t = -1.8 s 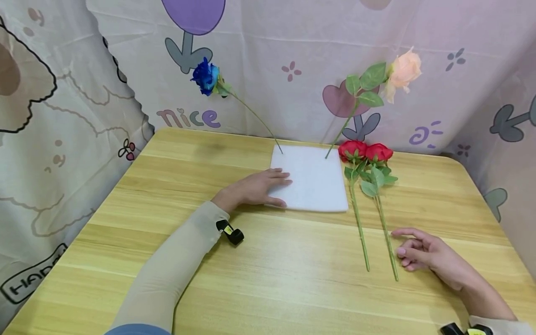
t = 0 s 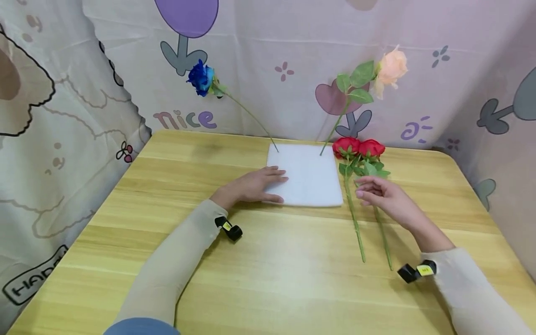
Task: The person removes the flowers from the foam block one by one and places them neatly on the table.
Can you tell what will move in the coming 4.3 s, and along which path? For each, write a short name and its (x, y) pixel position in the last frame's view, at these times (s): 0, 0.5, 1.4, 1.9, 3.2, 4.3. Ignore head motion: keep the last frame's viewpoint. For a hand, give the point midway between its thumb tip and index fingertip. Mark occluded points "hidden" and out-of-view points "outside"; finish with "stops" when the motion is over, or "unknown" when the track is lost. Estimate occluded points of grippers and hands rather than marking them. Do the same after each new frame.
right hand: (355, 187) (345, 169) (332, 154) (327, 151) (321, 146) (319, 145)

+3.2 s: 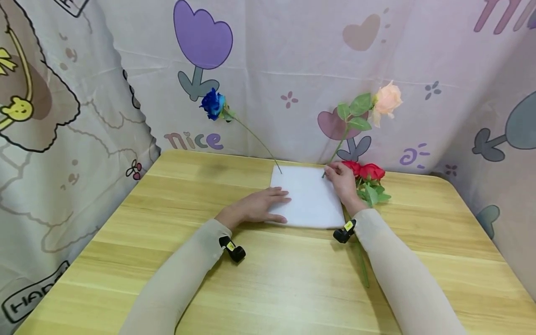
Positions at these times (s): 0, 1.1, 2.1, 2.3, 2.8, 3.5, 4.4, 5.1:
peach rose: (351, 119) (346, 117) (351, 109) (349, 109) (351, 105) (352, 105) (366, 111) (384, 124)
right hand: (322, 167) (320, 165) (319, 161) (320, 162) (326, 157) (330, 163) (347, 171) (363, 184)

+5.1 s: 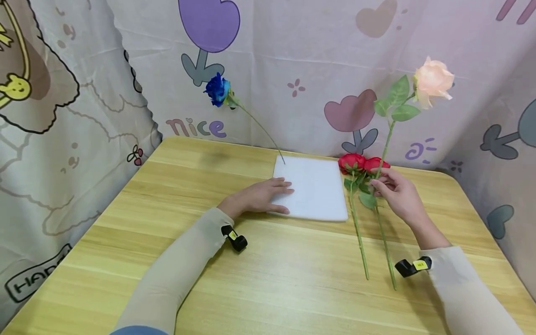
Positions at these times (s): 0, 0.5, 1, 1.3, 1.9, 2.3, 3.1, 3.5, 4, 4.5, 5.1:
peach rose: (394, 117) (408, 138) (408, 157) (407, 171) (409, 192) (409, 200) (399, 208) (398, 191) stops
right hand: (370, 178) (384, 196) (395, 214) (401, 226) (408, 247) (411, 255) (408, 254) (408, 256) (405, 257) (405, 249) (380, 221)

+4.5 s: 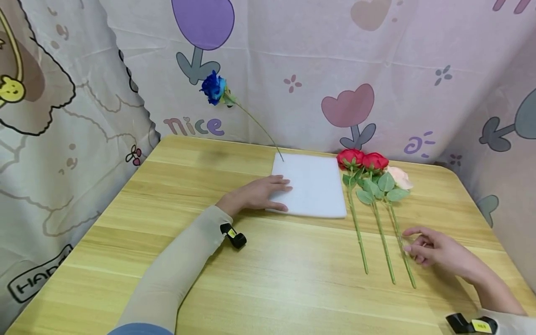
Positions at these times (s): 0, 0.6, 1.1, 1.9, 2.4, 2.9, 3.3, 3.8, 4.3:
right hand: (403, 244) (378, 217) (345, 193) (307, 167) (295, 158) (285, 149) (281, 149) (276, 151) (274, 152)

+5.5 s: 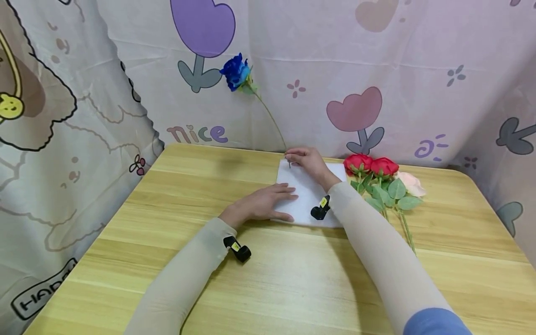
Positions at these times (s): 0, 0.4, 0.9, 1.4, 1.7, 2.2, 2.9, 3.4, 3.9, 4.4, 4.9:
blue rose: (259, 98) (260, 94) (260, 95) (262, 99) (265, 101) (290, 98) (336, 97) (363, 104) (390, 111) (408, 129) (440, 146)
right hand: (283, 154) (285, 151) (284, 154) (290, 157) (296, 161) (312, 167) (336, 176) (355, 186) (374, 195) (396, 210) (421, 226)

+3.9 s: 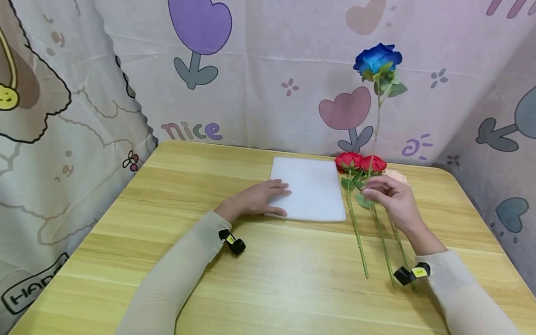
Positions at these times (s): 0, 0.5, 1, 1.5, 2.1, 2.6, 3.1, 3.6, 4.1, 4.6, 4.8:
blue rose: (379, 107) (396, 123) (424, 138) (432, 161) (433, 189) (428, 209) (419, 214) stops
right hand: (364, 189) (384, 203) (407, 218) (425, 235) (433, 253) (435, 268) (429, 272) (427, 266) (418, 243) (405, 231) (398, 223)

